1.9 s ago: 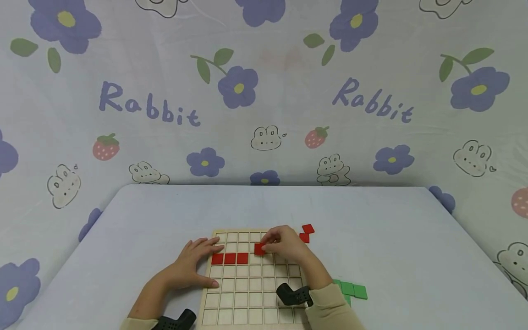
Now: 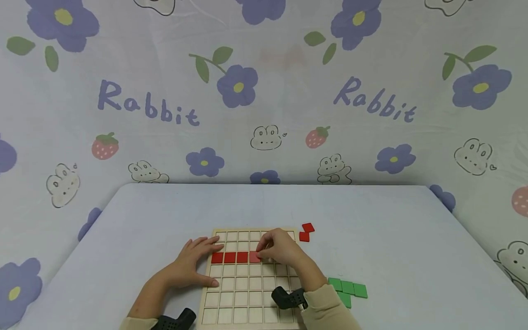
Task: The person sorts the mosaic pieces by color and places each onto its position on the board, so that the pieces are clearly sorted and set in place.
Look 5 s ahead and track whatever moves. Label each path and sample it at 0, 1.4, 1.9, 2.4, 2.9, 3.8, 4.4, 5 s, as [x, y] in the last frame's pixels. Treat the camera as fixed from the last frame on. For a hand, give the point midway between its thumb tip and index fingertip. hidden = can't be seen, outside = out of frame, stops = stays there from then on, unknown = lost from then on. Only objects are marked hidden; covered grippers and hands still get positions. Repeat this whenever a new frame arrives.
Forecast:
right hand: [262, 245] [285, 230] [297, 222] [305, 221] [309, 222] stops

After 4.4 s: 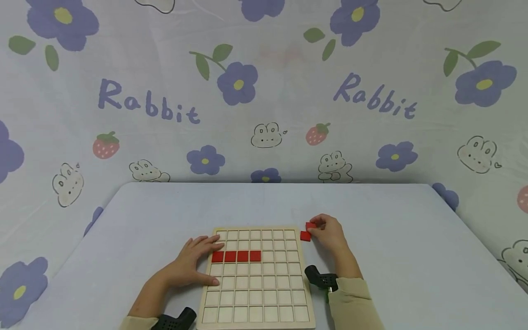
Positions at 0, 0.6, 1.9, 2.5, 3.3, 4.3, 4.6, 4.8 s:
red square mosaic tile: [311, 226] [310, 227] [292, 236] [282, 243] [272, 248] [269, 253] stops
right hand: [310, 221] [311, 219] [294, 226] [285, 231] [275, 235] [272, 242] stops

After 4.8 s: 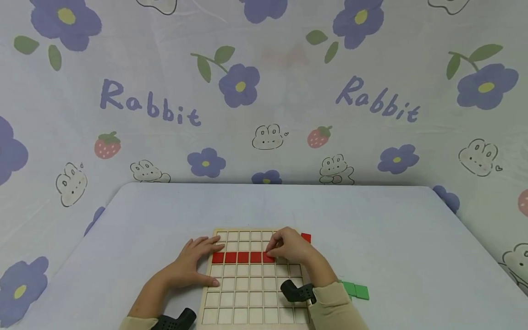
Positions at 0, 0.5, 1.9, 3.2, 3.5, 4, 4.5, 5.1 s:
red square mosaic tile: [307, 237] hidden [306, 238] [301, 237] [294, 239] [285, 249] [281, 253] [282, 258]
right hand: [271, 246] [282, 238] [306, 230] [302, 226] [295, 228] [287, 236] [283, 241] [283, 246]

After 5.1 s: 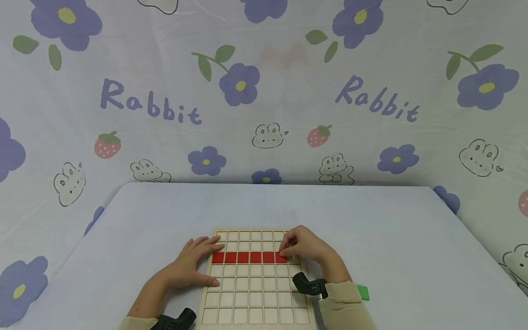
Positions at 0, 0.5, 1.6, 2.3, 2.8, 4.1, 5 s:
right hand: [283, 246] [282, 246] [281, 249] [280, 240] [307, 247] [353, 274] [360, 280]

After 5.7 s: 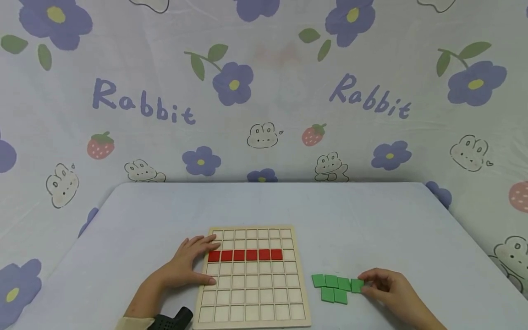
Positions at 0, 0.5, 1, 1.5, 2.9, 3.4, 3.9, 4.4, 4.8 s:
green square mosaic tile: [357, 286] [358, 286] [356, 283] [333, 277] [255, 269] [233, 265] [222, 264] [213, 265] [213, 266]
right hand: [354, 273] [354, 271] [352, 268] [332, 264] [262, 256] [242, 252] [231, 252] [223, 251] [222, 254]

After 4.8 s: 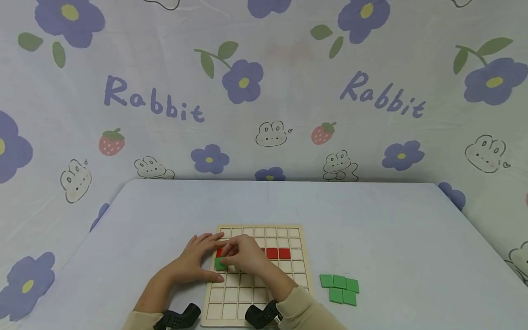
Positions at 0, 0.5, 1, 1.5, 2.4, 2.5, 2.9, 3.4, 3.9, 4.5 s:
right hand: [230, 251] [229, 255] [229, 254] [229, 255] [254, 247] [258, 246] [269, 253] [293, 263] [316, 268] [333, 274]

